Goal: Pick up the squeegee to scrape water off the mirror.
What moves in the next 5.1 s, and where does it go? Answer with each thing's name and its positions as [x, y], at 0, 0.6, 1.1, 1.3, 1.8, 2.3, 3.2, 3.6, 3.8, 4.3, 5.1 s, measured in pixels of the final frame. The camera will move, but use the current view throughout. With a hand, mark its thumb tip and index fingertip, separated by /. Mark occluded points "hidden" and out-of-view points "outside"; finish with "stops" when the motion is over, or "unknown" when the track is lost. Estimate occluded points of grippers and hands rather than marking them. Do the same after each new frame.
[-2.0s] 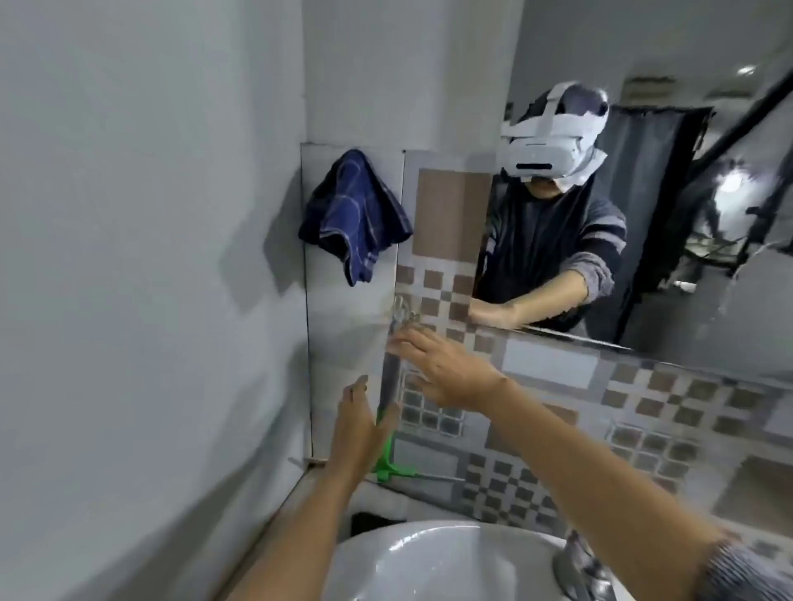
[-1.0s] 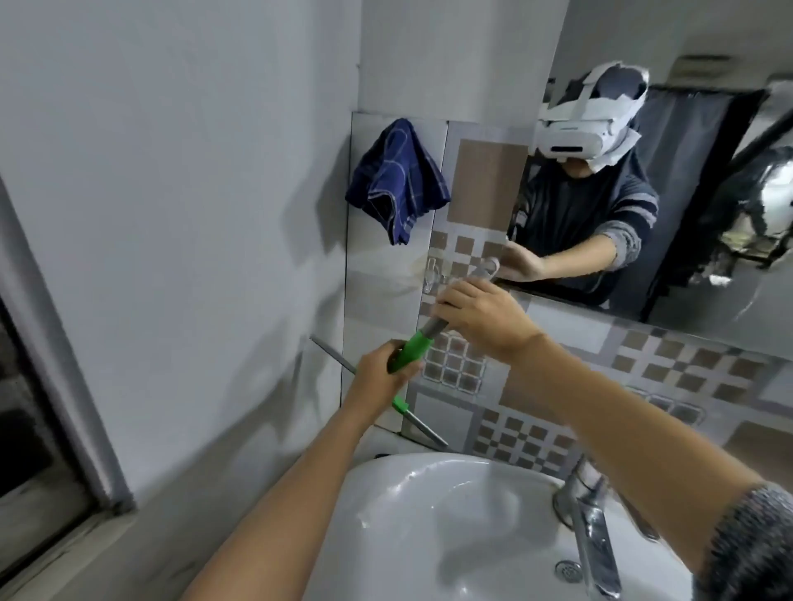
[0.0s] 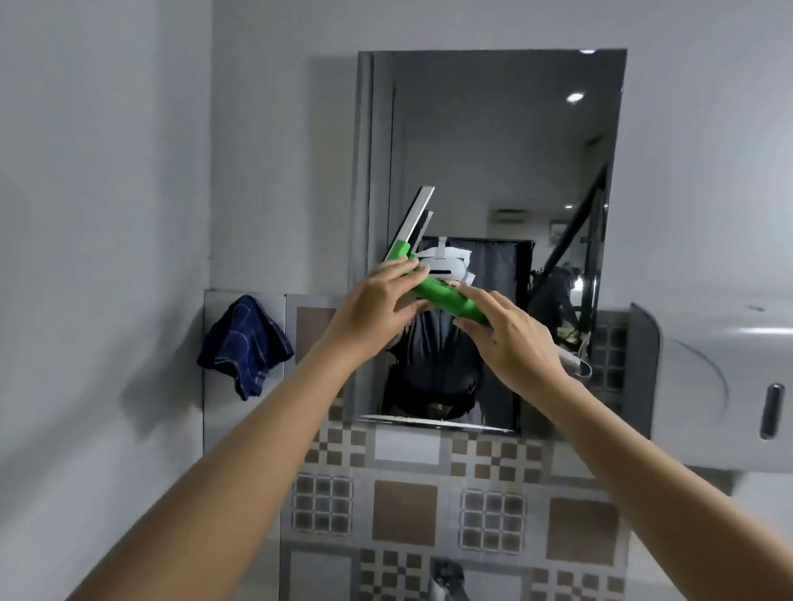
green and grey squeegee: [436, 292] [418, 148] [415, 132] [442, 130] [504, 137] [564, 148] [525, 215] [464, 216] [438, 211] [427, 234] [527, 247]
left hand: [423, 300]/[423, 258] [399, 287]/[376, 254] [397, 292]/[375, 257] [398, 291]/[375, 256] [398, 290]/[374, 256] [399, 292]/[374, 258] [397, 297]/[376, 257] [394, 308]/[375, 266] [395, 310]/[374, 268] [398, 331]/[374, 289] [400, 333]/[373, 294]
right hand: [457, 318]/[457, 284] [430, 151]/[423, 132] [436, 134]/[429, 119] [464, 133]/[455, 114] [526, 146]/[522, 120] [585, 166]/[579, 153] [511, 229]/[515, 241] [445, 223]/[465, 231] [423, 226]/[440, 233] [435, 257]/[453, 230] [545, 268]/[552, 241]

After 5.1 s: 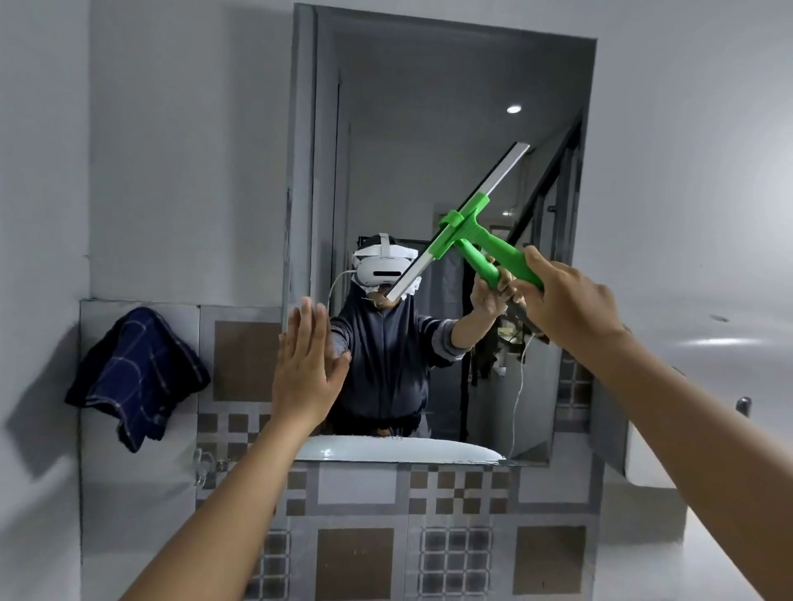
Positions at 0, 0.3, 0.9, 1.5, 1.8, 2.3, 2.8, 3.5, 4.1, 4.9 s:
green and grey squeegee: [499, 250] [513, 270] [500, 305] [454, 339] [403, 340] [367, 299] [405, 296] [487, 329] [503, 370] [480, 428]
left hand: [349, 351]/[314, 304] [349, 353]/[314, 304] [347, 357]/[314, 304] [347, 357]/[314, 303] [336, 356]/[306, 304] [342, 383]/[316, 330] [349, 404]/[315, 362] [352, 405]/[312, 363] [349, 410]/[312, 364] [344, 419]/[311, 365]
right hand: [519, 275]/[526, 244] [527, 297]/[536, 266] [496, 335]/[519, 311] [434, 351]/[440, 368] [384, 354]/[401, 359] [360, 329]/[389, 305] [422, 318]/[432, 280] [510, 359]/[517, 326] [509, 406]/[526, 372] [467, 448]/[477, 455]

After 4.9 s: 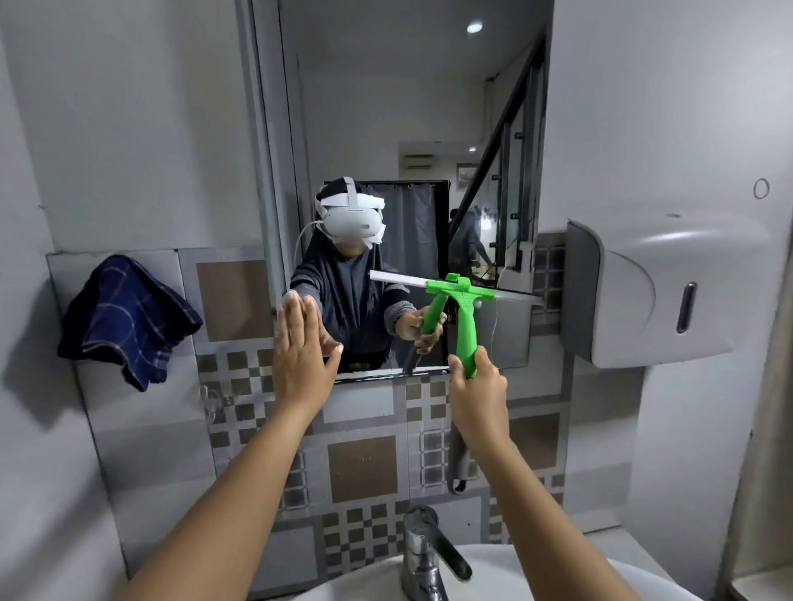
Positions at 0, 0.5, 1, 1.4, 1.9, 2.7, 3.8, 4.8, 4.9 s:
green and grey squeegee: [466, 335] [410, 329] [365, 309] [374, 311] [388, 297] [453, 311] [505, 362] [464, 387] [455, 389]
left hand: [340, 346]/[301, 298] [331, 354]/[301, 315] [329, 372]/[292, 334] [337, 372]/[293, 343] [346, 371]/[295, 348] [351, 368]/[296, 346] [304, 280]/[269, 245] [305, 290]/[271, 247] [304, 291]/[271, 247]
right hand: [456, 352]/[464, 358] [390, 335]/[388, 348] [351, 336]/[377, 306] [377, 342]/[393, 306] [407, 322]/[414, 285] [476, 333]/[475, 301] [515, 389]/[525, 370] [453, 396]/[447, 416] [444, 397]/[438, 417]

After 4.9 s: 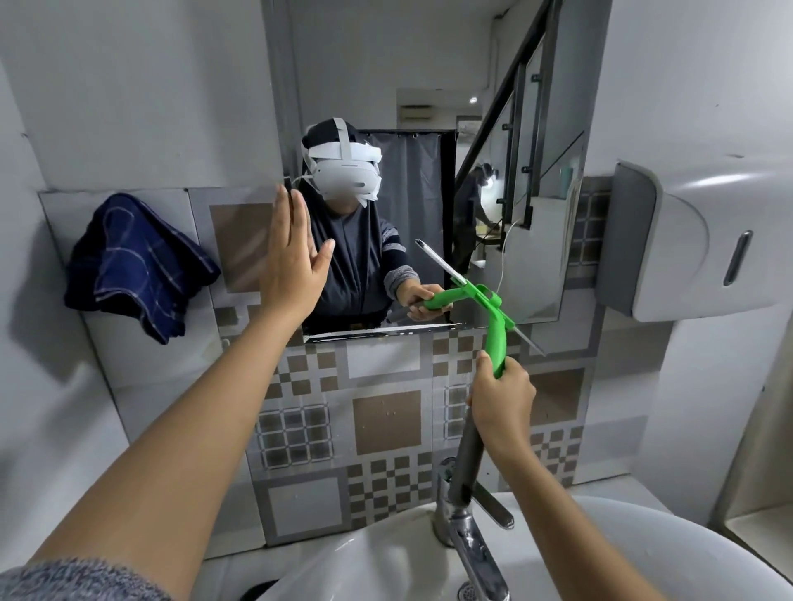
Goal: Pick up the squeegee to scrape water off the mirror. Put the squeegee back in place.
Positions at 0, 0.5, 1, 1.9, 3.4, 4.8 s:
green and grey squeegee: [496, 342] [426, 364] [402, 380] [423, 351] [236, 441] [230, 511]
left hand: [330, 238]/[293, 187] [325, 245]/[292, 190] [329, 252]/[298, 200] [400, 336]/[401, 295] [259, 454]/[234, 414] [246, 531]/[228, 489]
right hand: [484, 350]/[477, 371] [407, 380]/[407, 395] [387, 405]/[393, 413] [442, 362]/[430, 323] [242, 395]/[269, 319] [227, 490]/[241, 419]

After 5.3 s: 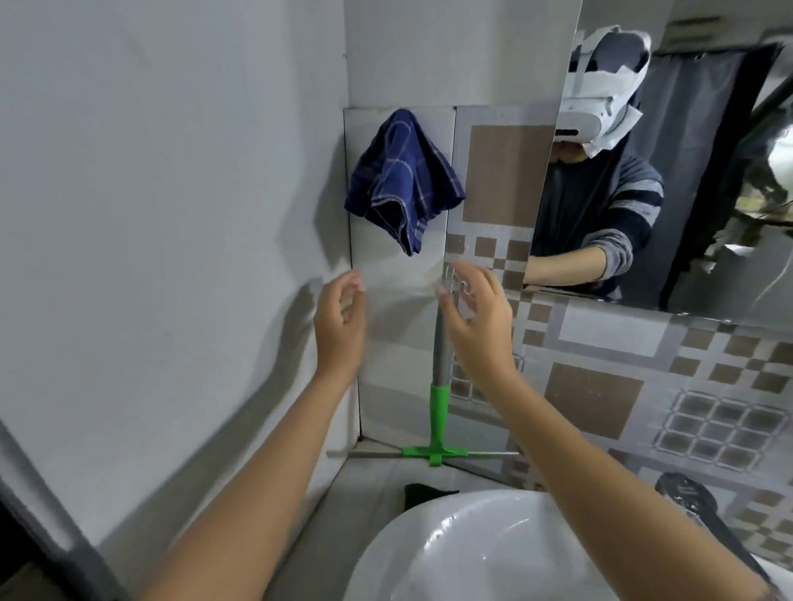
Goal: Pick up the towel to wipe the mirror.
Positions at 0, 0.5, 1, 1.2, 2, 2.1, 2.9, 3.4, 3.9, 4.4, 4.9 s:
blue plaid towel: [403, 180] [405, 177] [467, 158] [545, 167] outside outside outside outside outside outside outside
left hand: [364, 290]/[363, 276] [391, 122]/[400, 103] [444, 100]/[445, 72] [530, 95]/[526, 75] outside outside outside outside outside [661, 43]/outside [657, 49]/outside
right hand: [439, 288]/[449, 261] [391, 173]/[403, 170] [509, 72]/[486, 59] [615, 67]/[584, 45] outside outside outside outside outside outside outside

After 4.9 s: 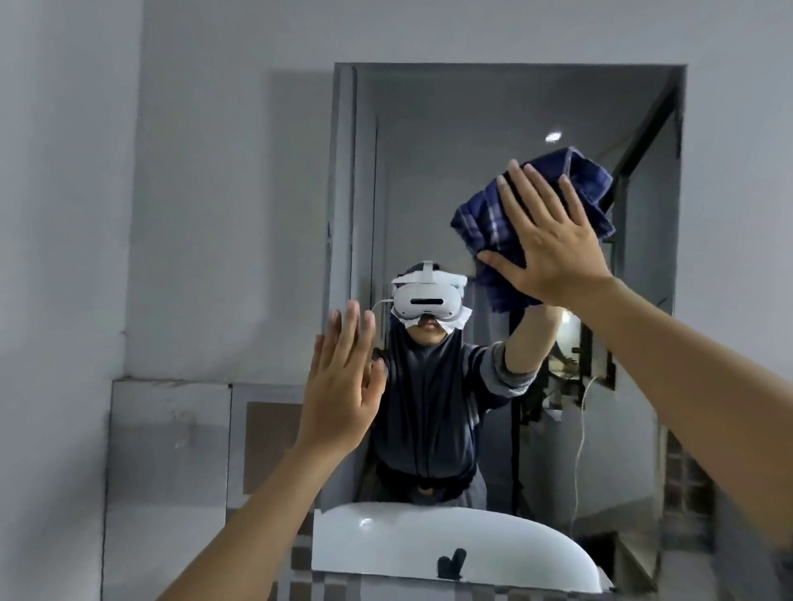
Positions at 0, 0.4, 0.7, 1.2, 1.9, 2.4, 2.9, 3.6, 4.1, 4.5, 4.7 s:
blue plaid towel: [534, 228] [603, 309] [489, 288] [442, 329] [529, 405] [401, 371] [622, 418] [414, 473] [583, 517] [551, 563] [488, 538]
left hand: [378, 361]/[367, 313] [381, 403]/[358, 352] [378, 423]/[350, 371] [375, 450]/[344, 398] [385, 467]/[339, 412] [372, 501]/[326, 447] [365, 411]/[326, 368] [360, 362]/[331, 313] [359, 379]/[329, 343] [358, 385]/[330, 347] [357, 390]/[329, 349]
right hand: [484, 248]/[512, 179] [559, 278]/[641, 264] [427, 266]/[496, 235] [408, 372]/[394, 304] [470, 386]/[540, 356] [357, 417]/[356, 351] [563, 421]/[608, 363] [355, 477]/[393, 420] [524, 530]/[552, 462] [512, 522]/[583, 524] [442, 508]/[511, 491]

